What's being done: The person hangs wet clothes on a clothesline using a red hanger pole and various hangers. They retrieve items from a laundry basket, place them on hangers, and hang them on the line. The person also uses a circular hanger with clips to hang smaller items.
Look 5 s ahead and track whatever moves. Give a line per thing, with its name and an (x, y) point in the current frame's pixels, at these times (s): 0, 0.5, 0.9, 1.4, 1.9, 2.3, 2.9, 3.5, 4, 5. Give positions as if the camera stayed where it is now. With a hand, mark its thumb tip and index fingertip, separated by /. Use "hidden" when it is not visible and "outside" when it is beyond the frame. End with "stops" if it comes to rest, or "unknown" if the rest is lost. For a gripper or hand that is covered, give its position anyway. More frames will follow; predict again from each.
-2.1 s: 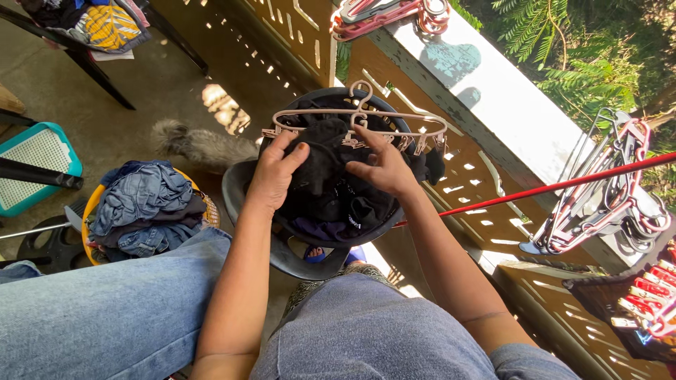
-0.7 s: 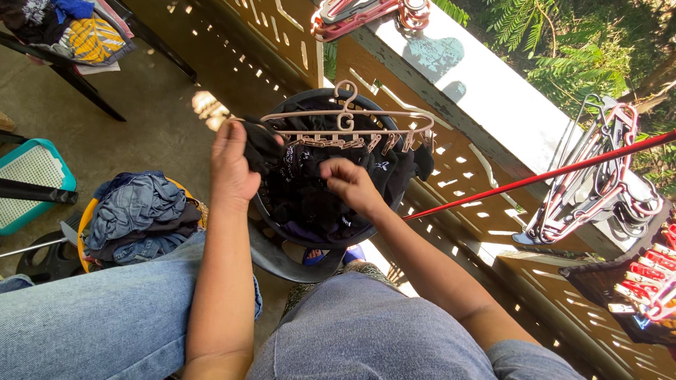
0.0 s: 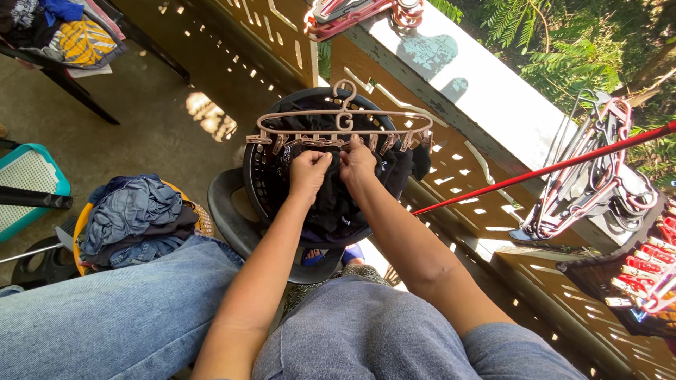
black sock: hidden hidden hidden (323, 186) (257, 152) (303, 177) (322, 187) (331, 180) (329, 179) hidden
left hand: (330, 156)/(328, 157) (334, 162)/(333, 158) (332, 154)/(335, 146) (310, 210)/(303, 194) (264, 163)/(239, 121) (301, 168)/(298, 155) (326, 173)/(326, 168) (322, 156)/(321, 158) (321, 161)/(320, 155) (277, 158)/(274, 156)
right hand: (354, 136)/(351, 140) (355, 142)/(352, 142) (358, 129)/(346, 132) (343, 163)/(342, 158) (343, 189)/(337, 193) (334, 137)/(331, 143) (348, 144)/(342, 145) (340, 142)/(338, 140) (337, 139)/(335, 139) (346, 129)/(336, 137)

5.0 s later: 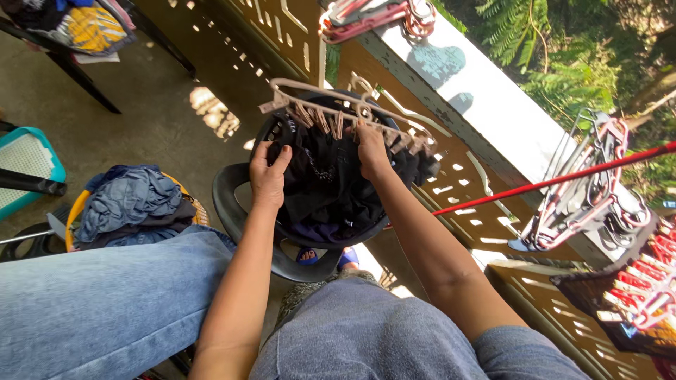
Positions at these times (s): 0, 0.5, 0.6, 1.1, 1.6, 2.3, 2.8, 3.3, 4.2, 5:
black sock: (281, 148) (319, 163) (317, 159) (293, 163) (312, 169) (324, 174) (328, 165) (335, 168) hidden hidden
black sock: hidden hidden hidden hidden hidden hidden hidden (320, 198) (270, 160) (284, 172)
left hand: (290, 150)/(286, 148) (310, 180)/(307, 171) (287, 171)/(285, 166) (288, 148)/(283, 145) (312, 154)/(309, 152) (323, 156)/(320, 151) (298, 158)/(300, 149) (324, 180)/(327, 176) (249, 149)/(254, 136) (282, 161)/(282, 157)
right hand: (358, 126)/(347, 134) (334, 137)/(333, 134) (346, 131)/(345, 132) (323, 133)/(339, 137) (341, 128)/(336, 131) (334, 134)/(332, 130) (344, 122)/(334, 121) (349, 123)/(334, 121) (301, 177)/(295, 166) (341, 179)/(340, 176)

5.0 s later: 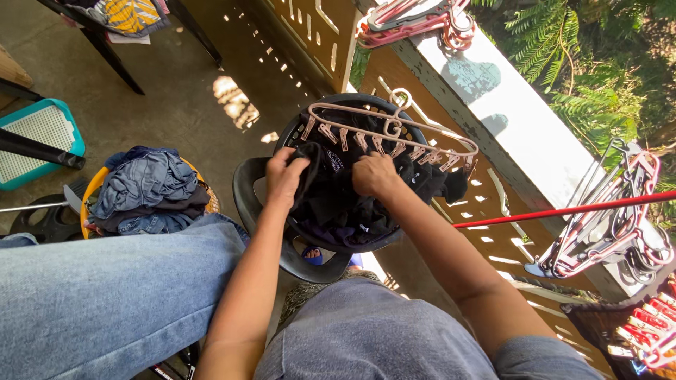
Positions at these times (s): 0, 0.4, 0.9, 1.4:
black sock: (306, 169) (315, 174) (319, 174) (331, 170)
left hand: (306, 158)/(305, 153) (314, 162)/(309, 157) (327, 159)/(323, 156) (327, 147)/(323, 144)
right hand: (362, 180)/(360, 177) (344, 130)/(337, 136) (338, 128)/(333, 126) (340, 129)/(337, 127)

